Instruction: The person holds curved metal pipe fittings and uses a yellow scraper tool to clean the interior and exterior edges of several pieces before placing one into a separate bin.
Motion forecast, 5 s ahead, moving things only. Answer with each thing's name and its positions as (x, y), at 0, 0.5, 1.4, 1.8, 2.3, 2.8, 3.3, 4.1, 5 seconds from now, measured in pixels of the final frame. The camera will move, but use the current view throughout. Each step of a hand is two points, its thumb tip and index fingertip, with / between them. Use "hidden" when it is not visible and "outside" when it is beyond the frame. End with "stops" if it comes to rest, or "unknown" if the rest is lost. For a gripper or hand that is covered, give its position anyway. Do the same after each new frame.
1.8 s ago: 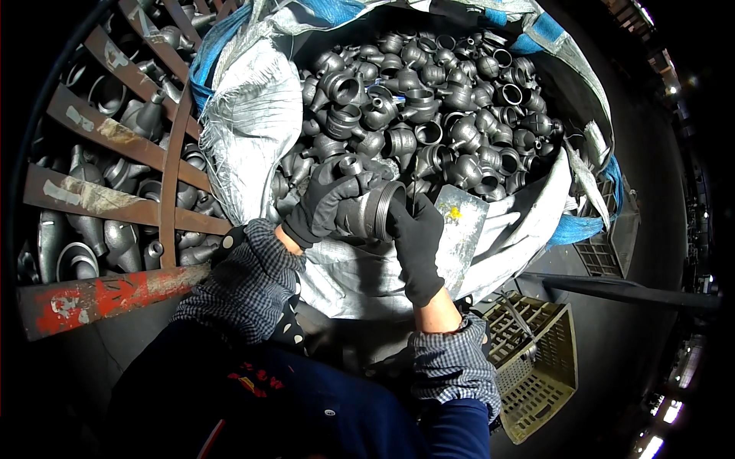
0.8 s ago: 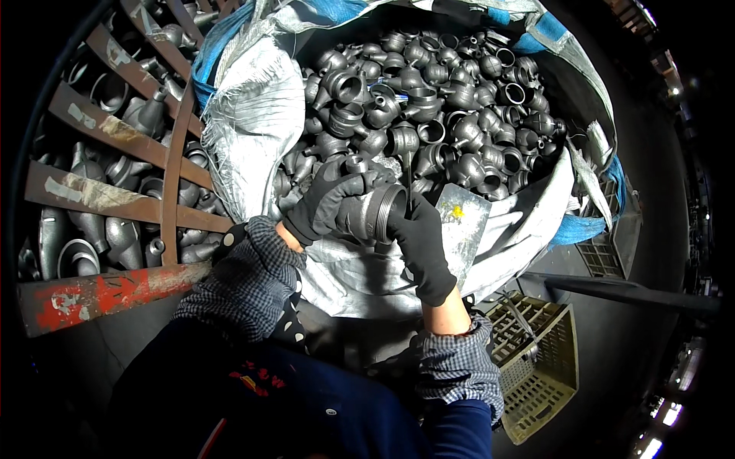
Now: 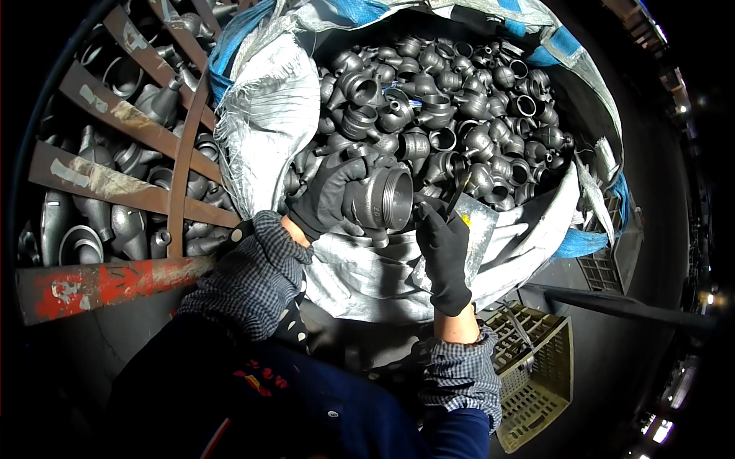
thin yellow-tipped scraper: (455, 201) (448, 191) (411, 209) (411, 209) (408, 219) (412, 214) (414, 210) stops
right hand: (424, 208)/(417, 200) (418, 204)/(422, 189) (431, 239)/(422, 207) (430, 238)/(422, 210) (428, 239)/(420, 216) (429, 227)/(420, 216) (443, 221)/(432, 216) (437, 228)/(434, 227) (431, 227)/(431, 229)

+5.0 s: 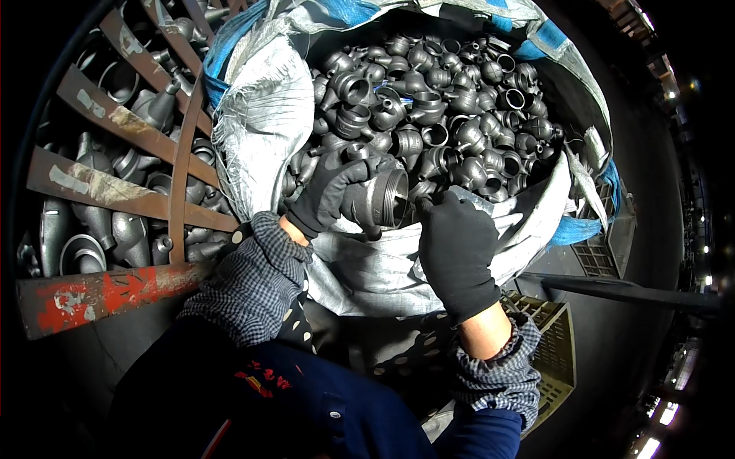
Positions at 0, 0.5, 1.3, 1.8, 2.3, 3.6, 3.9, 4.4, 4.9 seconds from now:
gray cast metal pipe fitting: (374, 197) (377, 201) (384, 211) (383, 212) (383, 204) (383, 181) (404, 176) (410, 189) (394, 213)
thin yellow-tipped scraper: (412, 202) (457, 199) (431, 198) (422, 194) hidden (449, 207) (472, 212) (471, 221) hidden
left hand: (367, 168)/(376, 156) (369, 173)/(379, 157) (381, 182)/(391, 169) (382, 183)/(392, 170) (373, 170)/(386, 164) (358, 149)/(368, 141) (372, 147)/(383, 139) (383, 159)/(391, 149) (394, 212)/(397, 186)
right hand: (433, 220)/(433, 222) (422, 208)/(424, 197) (403, 206)/(404, 213) (409, 204)/(410, 196) (418, 209)/(413, 192) (408, 231)/(413, 204) (436, 225)/(436, 203) (452, 228)/(436, 240) (435, 250)/(431, 261)

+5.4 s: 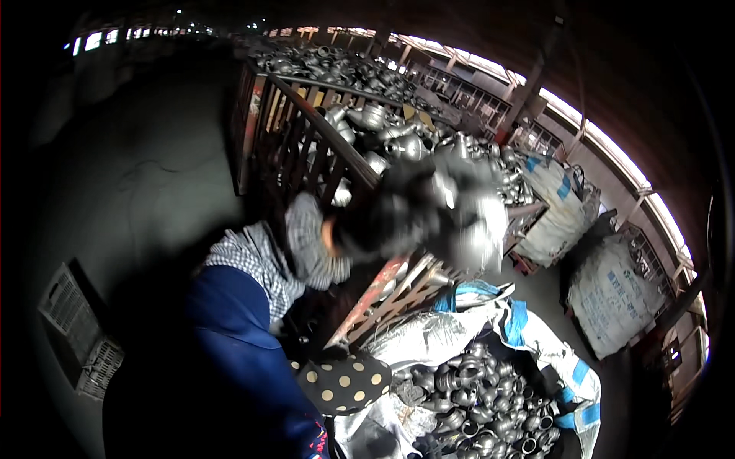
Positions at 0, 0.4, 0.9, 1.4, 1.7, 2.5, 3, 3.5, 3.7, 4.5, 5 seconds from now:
gray cast metal pipe fitting: hidden hidden hidden hidden (402, 441) (446, 432) (454, 424) (461, 428) stops
left hand: (443, 226)/(476, 196) (433, 80)/(425, 64) (460, 412)/(462, 407) (389, 452)/(387, 445) (403, 445)/(399, 437) (459, 405)/(461, 409) (449, 405)/(460, 406) (459, 407)/(474, 405) (463, 407)/(478, 404) (458, 407)/(475, 407) (466, 403)/(476, 400)
right hand: (431, 443)/(426, 440) (437, 455)/(434, 451) outside/(454, 456) outside outside/(458, 458) (453, 450)/(459, 448) (457, 447)/(460, 441) (457, 455)/(459, 448) (458, 457)/(457, 449) outside/(455, 450) (460, 454)/(453, 446)

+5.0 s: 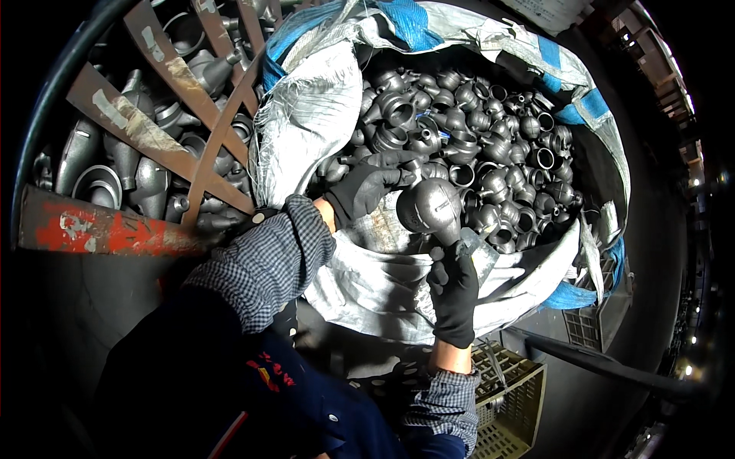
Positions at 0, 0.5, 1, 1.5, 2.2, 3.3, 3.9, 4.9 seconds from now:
gray cast metal pipe fitting: (430, 208) (420, 216) (428, 207) (373, 37) hidden hidden hidden hidden
thin yellow-tipped scraper: (477, 244) (472, 246) (466, 244) (483, 248) (506, 254) (448, 254) (488, 282) (483, 404)
metal plate with yellow putty: (475, 260) (475, 260) (475, 260) (475, 260) (475, 260) (475, 260) (499, 306) (519, 424)
left hand: (412, 177)/(425, 158) (409, 177)/(412, 172) (409, 179)/(440, 197) outside/(389, 3) (422, 183)/(423, 187) (433, 238)/(435, 242) (456, 271)/(462, 259) (505, 376)/(510, 358)
right hand: (463, 248)/(446, 242) (447, 250)/(437, 248) (444, 251)/(427, 255) (429, 253)/(418, 250) (479, 266)/(481, 245) (436, 269)/(423, 255) (478, 295)/(470, 279) (470, 412)/(471, 407)

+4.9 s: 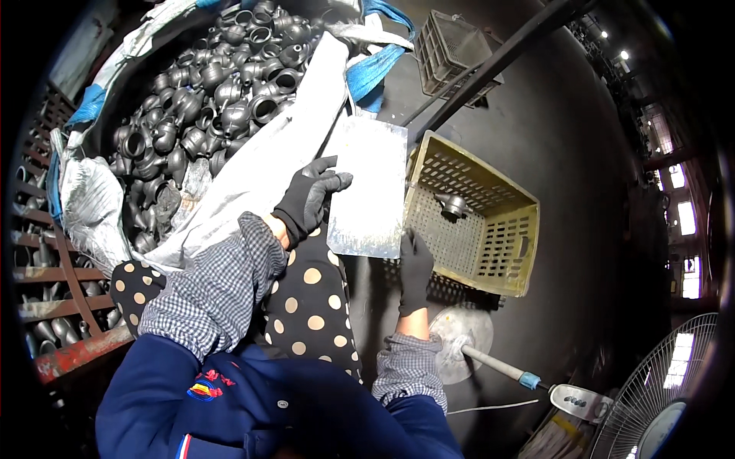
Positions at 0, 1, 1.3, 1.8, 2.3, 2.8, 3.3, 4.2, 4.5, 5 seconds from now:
thin yellow-tipped scraper: (408, 218) (404, 190) (328, 156) (229, 143) (216, 159) (245, 189) (239, 172) (318, 280) (328, 265) (327, 275)
metal plate with yellow putty: (369, 188) (351, 167) (266, 150) (186, 164) (175, 177) (203, 204) (196, 192) (281, 287) (293, 278) (298, 280)
left hand: (347, 175)/(345, 161) (295, 145)/(300, 133) (263, 172)/(266, 145) (192, 208)/(194, 176) (181, 217)/(184, 188) (203, 217)/(207, 202) (202, 215)/(202, 194) (283, 312)/(279, 279) (284, 308)/(277, 269) (289, 310)/(286, 278)
right hand: (403, 236)/(405, 232) (386, 208)/(378, 199) (315, 174)/(308, 167) (253, 161)/(239, 138) (237, 175)/(224, 153) (263, 198)/(255, 184) (256, 187)/(247, 168) (329, 302)/(324, 278) (338, 284)/(336, 261) (334, 293)/(331, 270)

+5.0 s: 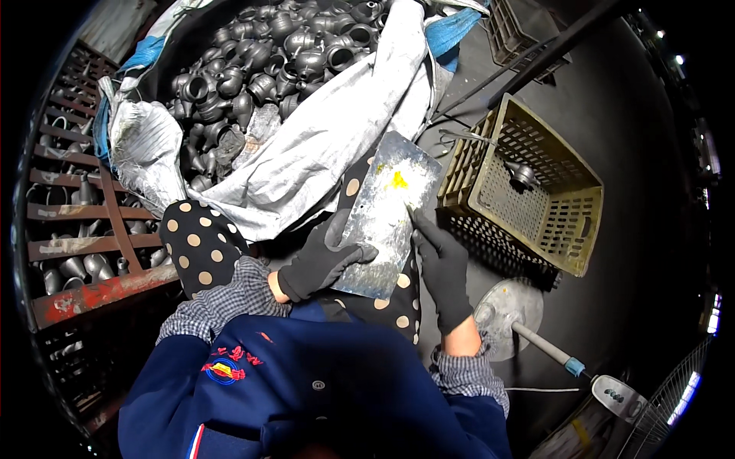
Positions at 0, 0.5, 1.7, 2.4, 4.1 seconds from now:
thin yellow-tipped scraper: (411, 216) (409, 225) (417, 223) (476, 211) (490, 210)
right hand: (416, 236)/(416, 211) (414, 246)/(413, 222) (421, 245)/(421, 222) (469, 225)/(476, 212) (495, 232)/(499, 216)

